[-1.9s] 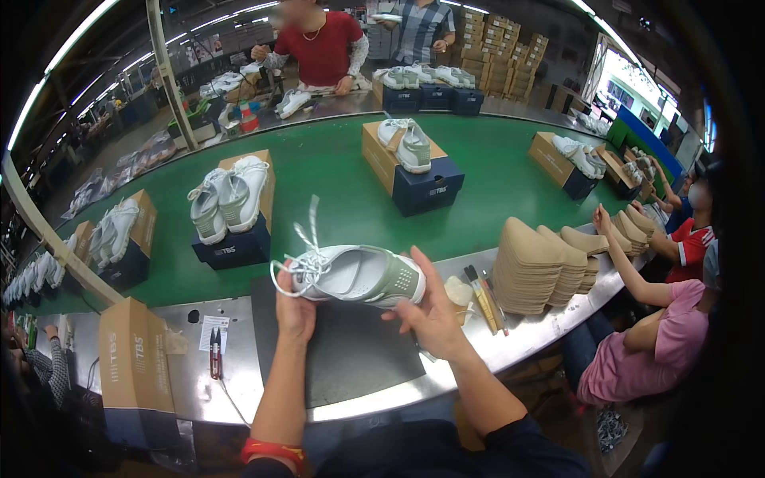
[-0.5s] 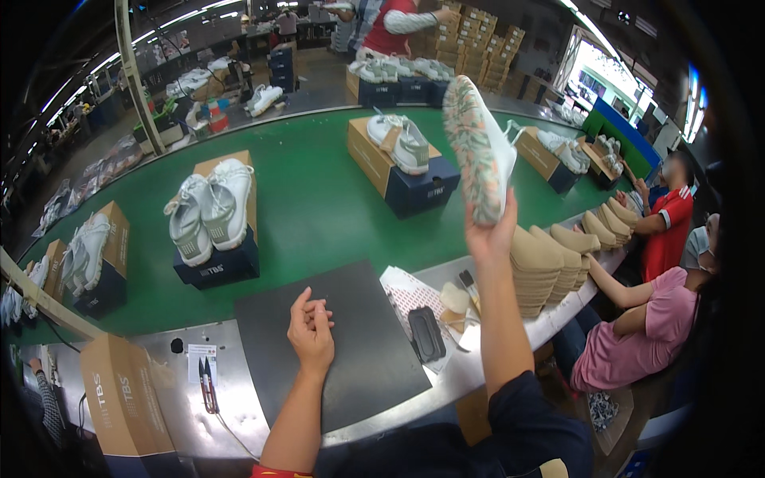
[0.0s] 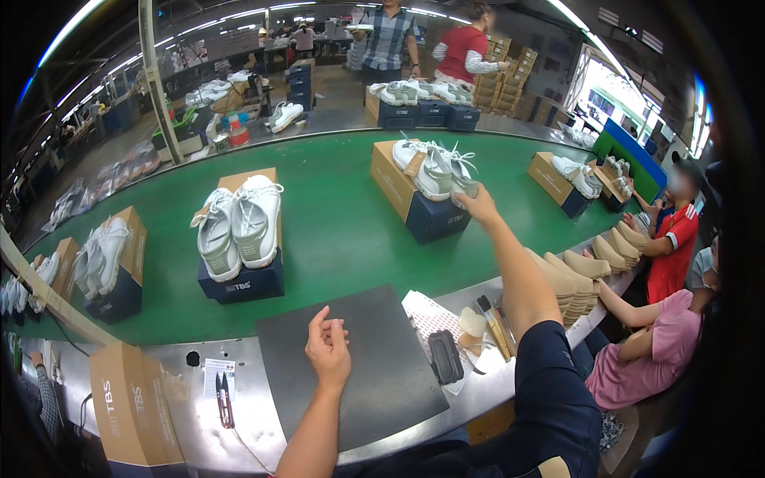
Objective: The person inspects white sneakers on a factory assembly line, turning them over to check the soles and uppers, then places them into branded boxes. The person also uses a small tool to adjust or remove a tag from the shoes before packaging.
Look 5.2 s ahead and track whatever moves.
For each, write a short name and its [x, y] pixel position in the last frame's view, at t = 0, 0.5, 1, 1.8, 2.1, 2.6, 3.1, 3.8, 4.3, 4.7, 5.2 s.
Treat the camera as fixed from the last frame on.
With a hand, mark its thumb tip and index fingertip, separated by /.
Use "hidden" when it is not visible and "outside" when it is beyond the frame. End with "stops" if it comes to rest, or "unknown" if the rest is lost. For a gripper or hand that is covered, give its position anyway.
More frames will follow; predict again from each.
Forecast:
white sneaker with brown hang tag: [218, 234] [218, 234] [219, 218] [323, 378] [327, 378] [327, 376] [327, 376] [326, 377] [326, 376] [325, 373] [326, 360]
white sneaker with green heel: [256, 221] [256, 221] [258, 212] [370, 357] [375, 362] [374, 362] [374, 362] [374, 362] [376, 361] [376, 359] [382, 342]
left hand: [336, 322]/[328, 308] [341, 318]/[336, 307] [337, 316]/[334, 307] [287, 405]/[285, 392] [326, 413]/[311, 395] [286, 362]/[279, 346] [297, 412]/[290, 398] [336, 413]/[308, 391] [304, 419]/[297, 395] [305, 409]/[305, 377] [317, 389]/[297, 356]
right hand: [457, 197]/[470, 184] [293, 196]/[297, 188] [239, 210]/[248, 209] [409, 369]/[408, 350] [393, 389]/[396, 353] [394, 356]/[394, 333] [382, 333]/[365, 312] [393, 388]/[398, 357] [404, 363]/[397, 347] [396, 365]/[389, 335] [418, 338]/[394, 318]

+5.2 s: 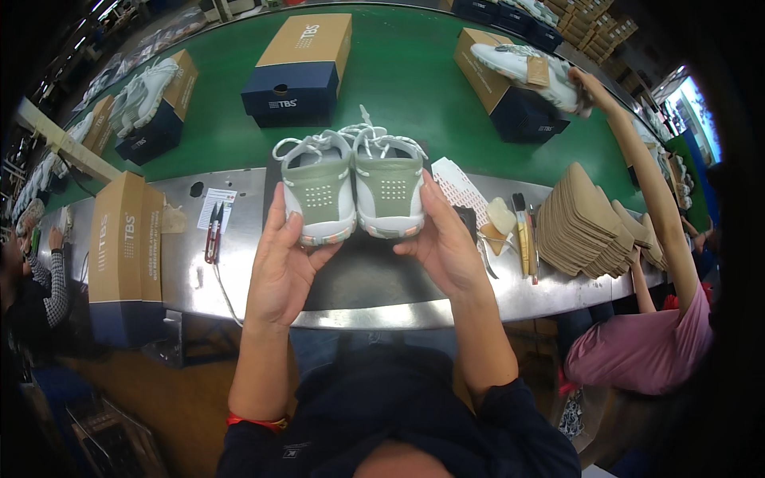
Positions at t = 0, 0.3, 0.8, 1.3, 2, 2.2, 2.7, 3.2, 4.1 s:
white sneaker with brown hang tag: [319, 189] [320, 190] [322, 191] [318, 213] [342, 212] [342, 207] [297, 239] [291, 242] [324, 237]
white sneaker with green heel: [388, 183] [391, 184] [393, 186] [386, 209] [408, 197] [406, 195] [350, 222] [345, 223] [395, 235]
left hand: [294, 215]/[290, 182] [296, 216]/[292, 181] [299, 217]/[291, 185] [332, 245]/[313, 211] [338, 243]/[340, 219] [336, 238]/[334, 208] [288, 263]/[328, 224] [292, 268]/[331, 222] [209, 246]/[285, 147]
right hand: [430, 187]/[412, 165] [429, 187]/[410, 169] [430, 192]/[412, 172] [388, 236]/[398, 206] [414, 250]/[407, 212] [412, 250]/[403, 212] [386, 248]/[391, 218] [407, 295]/[384, 272] [408, 156]/[373, 122]

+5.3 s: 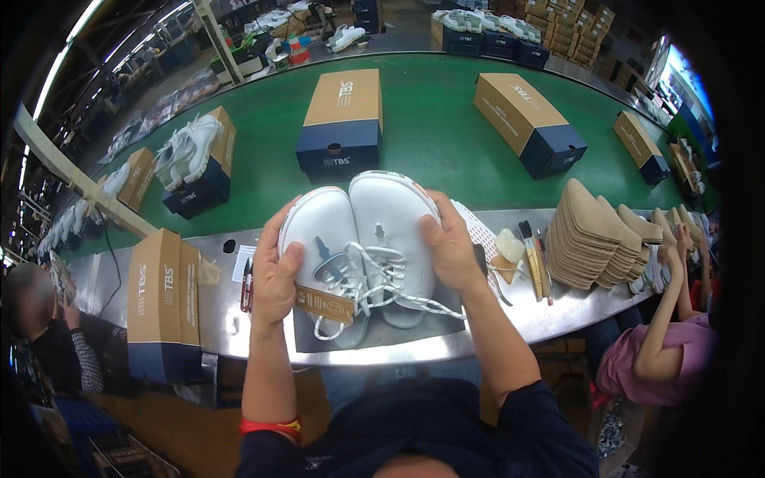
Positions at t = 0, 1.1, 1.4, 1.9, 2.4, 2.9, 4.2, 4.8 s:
white sneaker with brown hang tag: [325, 263] [325, 238] [336, 232] [345, 257] [337, 249] [339, 250] [374, 309] [374, 309]
white sneaker with green heel: [394, 245] [387, 222] [393, 219] [407, 239] [398, 240] [399, 239] [408, 265] [398, 238]
left hand: [298, 240]/[297, 198] [324, 280]/[314, 258] [342, 284]/[319, 252] [314, 267]/[321, 241] [302, 264]/[321, 238] [306, 264]/[324, 239] [395, 332]/[395, 304] [397, 263]/[386, 267]
right hand: [417, 213]/[402, 189] [398, 256]/[404, 231] [401, 264]/[419, 229] [444, 233]/[420, 220] [433, 235]/[416, 220] [439, 233]/[413, 222] [477, 237]/[475, 223] [483, 220]/[483, 215]

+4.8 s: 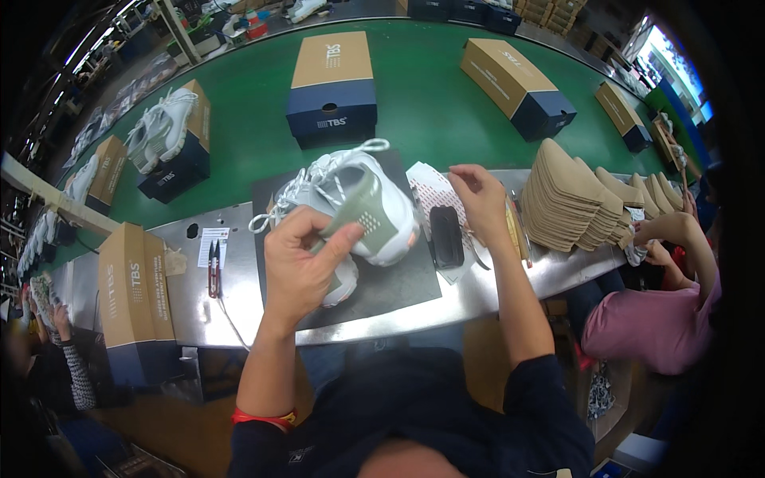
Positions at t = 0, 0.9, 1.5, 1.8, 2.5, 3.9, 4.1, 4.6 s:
white sneaker with green heel: [359, 206] [347, 209] [362, 216] [366, 217] [368, 221] [339, 232] [336, 233] [334, 203]
left hand: [357, 233]/[346, 238] [350, 234]/[338, 243] [363, 234]/[347, 241] [368, 233]/[352, 239] [375, 237]/[357, 240] [367, 287]/[350, 282] [368, 288]/[352, 285] [331, 210]/[327, 221]
right hand: [452, 182]/[452, 177] [387, 267]/[393, 255] [419, 243]/[421, 226] [397, 259]/[413, 209] [421, 238]/[412, 213] [427, 198]/[425, 188] [425, 195]/[424, 189] [424, 182]/[425, 179]

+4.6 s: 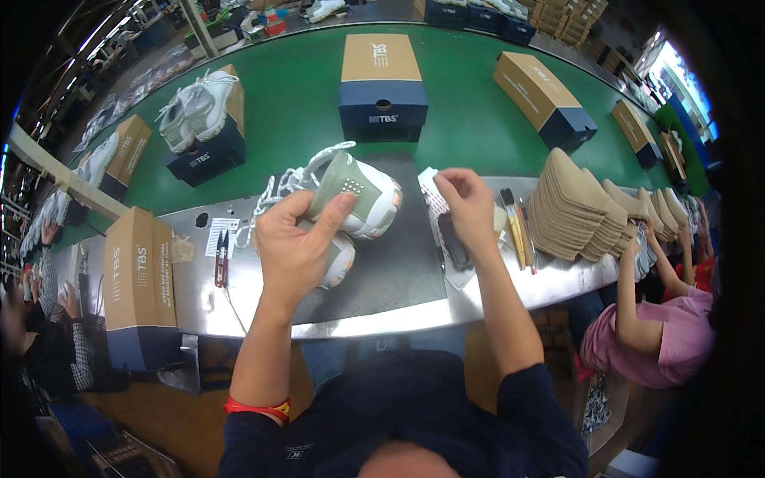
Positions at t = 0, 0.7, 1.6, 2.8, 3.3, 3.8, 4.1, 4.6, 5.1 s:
white sneaker with brown hang tag: [325, 249] [325, 249] [325, 249] [325, 249] [325, 249] [325, 249] [431, 283] [299, 233] hidden
white sneaker with green heel: [349, 197] [357, 215] [372, 239] [379, 237] [236, 191] [227, 246] [299, 260] [334, 294] hidden
tan and navy TBS shoe box: [382, 88] [382, 88] [388, 82] [140, 209] [145, 193] [168, 201] [243, 206] [269, 225] [359, 250]
left hand: [348, 202]/[342, 213] [373, 245]/[351, 246] [325, 258]/[309, 233] [114, 373]/[103, 329] [135, 388]/[102, 341] [111, 382]/[99, 333] [112, 335]/[124, 295] [178, 340]/[187, 294] [315, 353]/[296, 320]
right hand: [436, 183]/[437, 181] [429, 205]/[435, 179] [433, 91]/[430, 107] [403, 258]/[408, 217] [271, 231]/[269, 183] [365, 273]/[362, 256] [478, 215]/[458, 204] [391, 181]/[381, 170] [443, 187]/[450, 146]

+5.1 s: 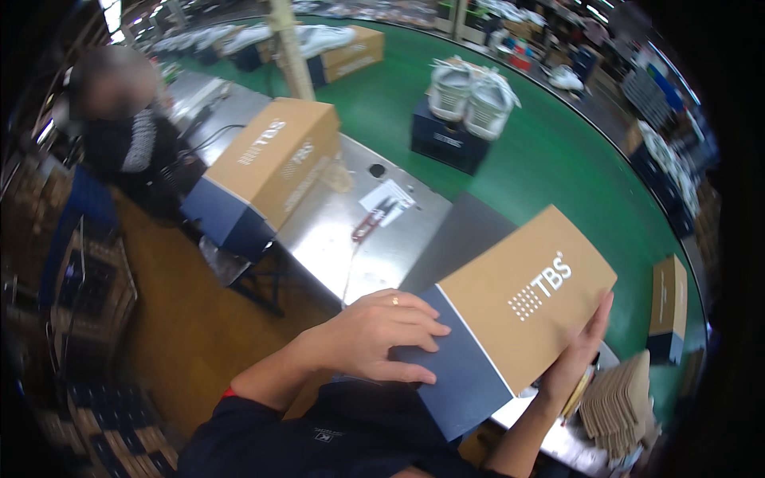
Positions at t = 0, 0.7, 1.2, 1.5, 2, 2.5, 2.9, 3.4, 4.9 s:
tan and navy TBS shoe box: [502, 320] [455, 309] [362, 203] [233, 139] [251, 139] stops
white sneaker with hang tag and gold sticker: [449, 90] [449, 90] [449, 90] [449, 90] [449, 90] [469, 87] [491, 75] [486, 249] [486, 281]
white sneaker with gold sticker: [489, 104] [489, 104] [489, 104] [489, 104] [489, 104] [502, 111] [534, 96] [549, 290] [522, 307]
left hand: [422, 377]/[434, 342] [343, 332]/[333, 304] [221, 317]/[259, 281] [131, 220]/[168, 204] [246, 219]/[224, 176] [486, 101]/[466, 98] [473, 101]/[466, 99] [467, 317]/[448, 240] [461, 318]/[455, 278]
right hand: [595, 332]/[611, 302] [517, 344]/[534, 318] [472, 346]/[506, 300] [460, 304]/[475, 283] [452, 313]/[464, 296] [458, 308]/[465, 298] [480, 305]/[497, 282] [508, 334]/[564, 306] [519, 340]/[537, 325]

